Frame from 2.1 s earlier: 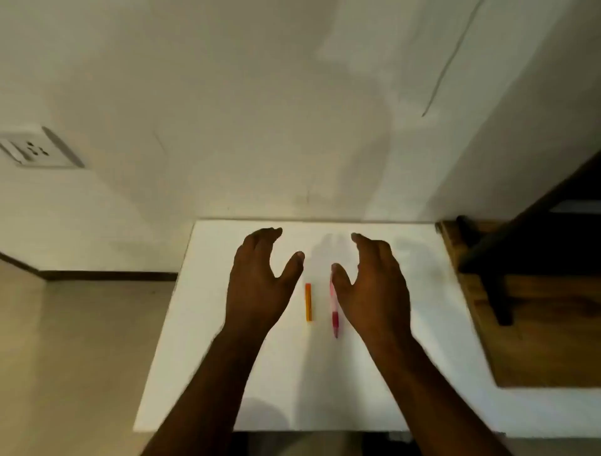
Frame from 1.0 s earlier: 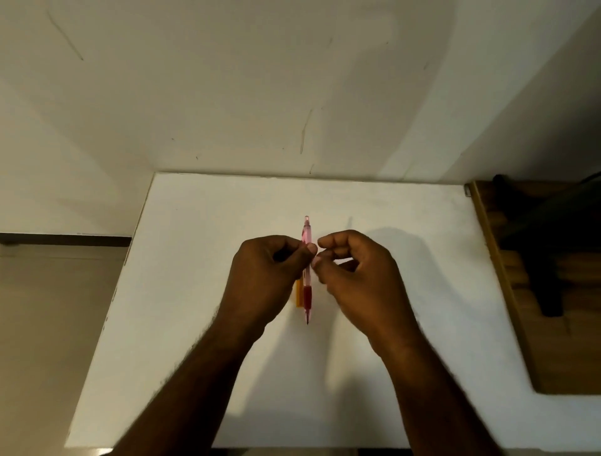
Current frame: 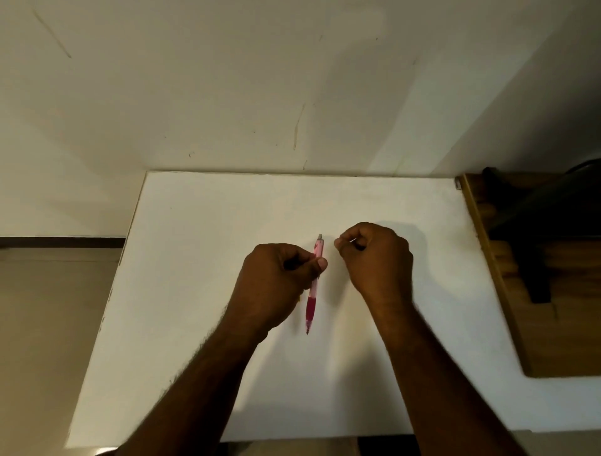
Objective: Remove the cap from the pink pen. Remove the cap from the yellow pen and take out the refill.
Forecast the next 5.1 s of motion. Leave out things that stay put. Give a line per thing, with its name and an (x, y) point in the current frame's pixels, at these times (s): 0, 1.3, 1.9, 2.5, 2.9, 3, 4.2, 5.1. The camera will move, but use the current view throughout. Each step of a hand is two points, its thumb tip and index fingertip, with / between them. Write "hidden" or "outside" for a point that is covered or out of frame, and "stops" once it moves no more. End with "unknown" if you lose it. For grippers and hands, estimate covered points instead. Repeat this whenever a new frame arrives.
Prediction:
pink mechanical pencil: (314, 284) (319, 294) (316, 292) (326, 278) stops
yellow lead refill tube: (296, 287) (296, 287) (296, 287) (296, 287) (296, 276) (294, 274) (285, 248) (280, 253)
small orange tube cap: (295, 257) (295, 257) (295, 257) (295, 257) (296, 257) (299, 257) hidden (286, 285)
small translucent pink pencil cap: (338, 241) (342, 254) stops
tiny grey pencil eraser: (320, 236) (337, 231) (350, 254) stops
left hand: (324, 256)/(320, 272) (332, 265)/(326, 281) (327, 262)/(320, 280) (298, 252)/(281, 265) (309, 273)/(285, 274) (301, 275)/(283, 278) (298, 256)/(283, 256) (296, 255)/(297, 249)
right hand: (340, 235)/(343, 239) (340, 221)/(339, 230) (361, 233)/(368, 251) (314, 281)/(328, 283) (315, 274)/(334, 273) (315, 271)/(335, 275) (284, 269)/(292, 264) (310, 240)/(306, 235)

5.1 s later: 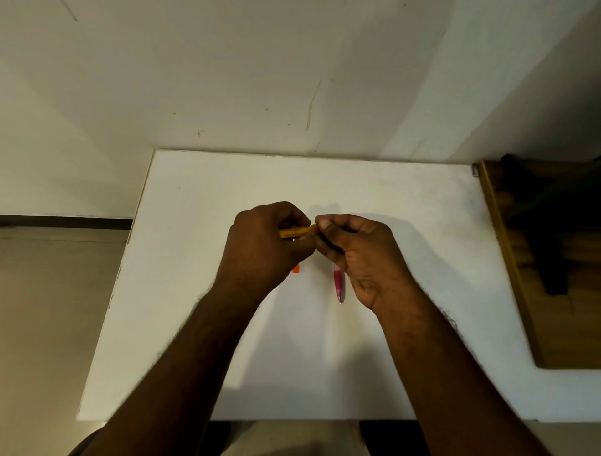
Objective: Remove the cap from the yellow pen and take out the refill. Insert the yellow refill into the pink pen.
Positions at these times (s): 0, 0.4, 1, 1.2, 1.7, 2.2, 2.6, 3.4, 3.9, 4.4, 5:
yellow lead refill tube: (294, 232) (298, 221) (303, 221) (303, 220) (303, 219) (301, 216) (290, 207) (293, 235) stops
thin black pencil lead: hidden hidden hidden hidden (331, 214) (352, 202) (377, 191) (352, 204) (333, 212) (332, 209) (378, 187)
left hand: (307, 238)/(308, 231) (304, 227)/(306, 220) (308, 229)/(310, 220) (308, 228)/(310, 219) (308, 227)/(310, 219) (308, 217)/(308, 211) (298, 202)/(295, 197) (314, 223)/(303, 200) (320, 213)/(314, 212) (318, 208)/(318, 207) (329, 264)/(351, 252)
right hand: (322, 223)/(318, 218) (345, 206)/(337, 204) (334, 215)/(338, 208) (335, 212)/(344, 205) (338, 204)/(355, 194) (372, 196)/(383, 187) (403, 191)/(411, 184) (375, 195)/(383, 190) (352, 200)/(360, 193) (343, 198)/(340, 204) (385, 182)/(381, 188)

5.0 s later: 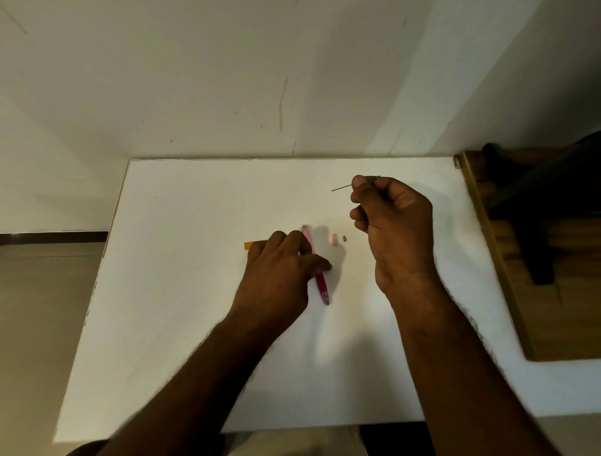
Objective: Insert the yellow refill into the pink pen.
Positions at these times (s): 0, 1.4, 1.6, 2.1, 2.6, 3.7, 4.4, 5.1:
pink mechanical pencil: (316, 265) (288, 224) (287, 224) (285, 222) stops
tiny grey pencil eraser: (345, 238) (345, 238) (345, 238) (345, 238) (345, 238) (338, 192) (328, 189) (326, 192)
thin black pencil lead: (351, 185) (338, 183) (334, 185) hidden hidden hidden hidden hidden
left hand: (310, 267)/(331, 253) (288, 232)/(285, 226) (288, 231)/(285, 225) (284, 228)/(285, 222) (276, 222)/(280, 215) stops
right hand: (357, 179)/(354, 186) (351, 171)/(341, 178) (347, 172)/(337, 181) (334, 183)/(328, 186) (359, 175)/(338, 184) (342, 193)/(340, 192) (336, 190)/(331, 188) (335, 192)/(330, 191)

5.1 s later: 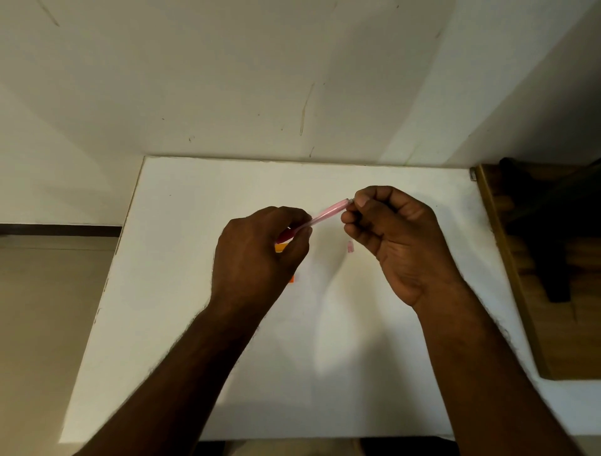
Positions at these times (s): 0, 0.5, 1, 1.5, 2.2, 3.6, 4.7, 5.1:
small translucent pink pencil cap: (350, 247) (350, 247) (350, 247) (350, 247) (350, 247) (350, 247) (349, 244) (355, 197)
right hand: (360, 200)/(357, 199) (360, 201)/(358, 196) (361, 198)/(360, 193) (357, 204)/(353, 200) (357, 206)/(355, 200) (361, 200)/(358, 193) (352, 243)/(346, 235) (365, 199)/(363, 191)

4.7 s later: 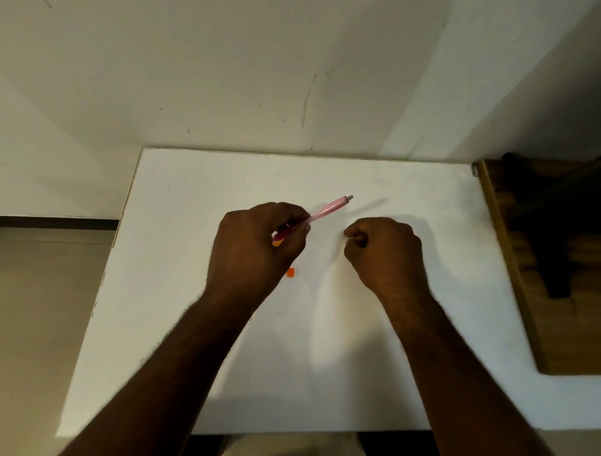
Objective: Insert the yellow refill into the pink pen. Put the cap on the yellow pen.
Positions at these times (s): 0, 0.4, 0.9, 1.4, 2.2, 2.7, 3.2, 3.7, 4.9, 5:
pink mechanical pencil: (309, 219) (309, 218) (308, 220) (314, 221) (339, 294) (339, 294) (339, 294) (339, 294) (342, 219) (353, 208)
yellow lead refill tube: (277, 243) (277, 243) (277, 243) (277, 243) (277, 243) (278, 241) (301, 225) (299, 225) (290, 271) (290, 271)
small orange tube cap: (290, 273) (290, 273) (290, 273) (290, 273) (290, 273) (311, 243) (333, 211) (329, 211) (290, 235) (290, 235)
small translucent pink pencil cap: (349, 239) (358, 191) (349, 194) (350, 193) hidden hidden hidden hidden (353, 173) (371, 163)
left hand: (302, 225)/(307, 219) (302, 223)/(307, 219) (299, 225)/(305, 222) (308, 227)/(311, 227) (269, 223)/(272, 221) (289, 241)/(280, 221) (308, 229)/(303, 223) (307, 226)/(301, 219) (298, 229)/(276, 251) (299, 223)/(277, 241)
right hand: (353, 237)/(347, 229) (367, 193)/(366, 185) (358, 196)/(356, 188) (351, 200)/(351, 185) (313, 236)/(323, 227) (301, 249)/(309, 248) (339, 211)/(341, 203) (334, 211)/(335, 203) (345, 204)/(336, 193) (360, 193)/(345, 183)

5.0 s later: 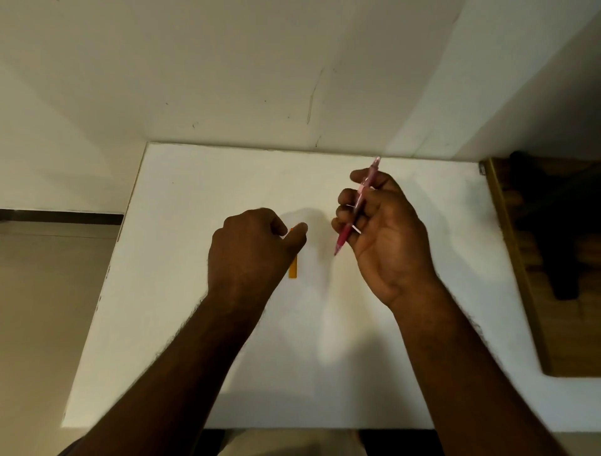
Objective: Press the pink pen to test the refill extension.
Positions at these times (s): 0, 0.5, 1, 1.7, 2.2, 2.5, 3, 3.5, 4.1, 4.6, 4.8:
pink mechanical pencil: (358, 206) (368, 211) (364, 213) (362, 213) (367, 216) (372, 215) (380, 215) (388, 215) stops
small translucent pink pencil cap: (377, 160) (394, 173) (387, 177) (385, 179) (396, 181) (405, 180) (422, 182) (433, 185) (438, 190) (440, 194) (443, 193)
left hand: (303, 220)/(281, 238) (307, 218)/(292, 222) (308, 219)/(294, 221) (309, 223)/(296, 226) (308, 224)/(296, 232) stops
right hand: (365, 190)/(351, 180) (391, 175)/(359, 207) (384, 172)/(352, 208) (383, 174)/(349, 211) (395, 175)/(366, 209) (402, 174)/(373, 206) (419, 176)/(390, 206) (430, 180)/(401, 205) (435, 183)/(408, 205) (437, 187)/(412, 208) (439, 187)/(414, 208)

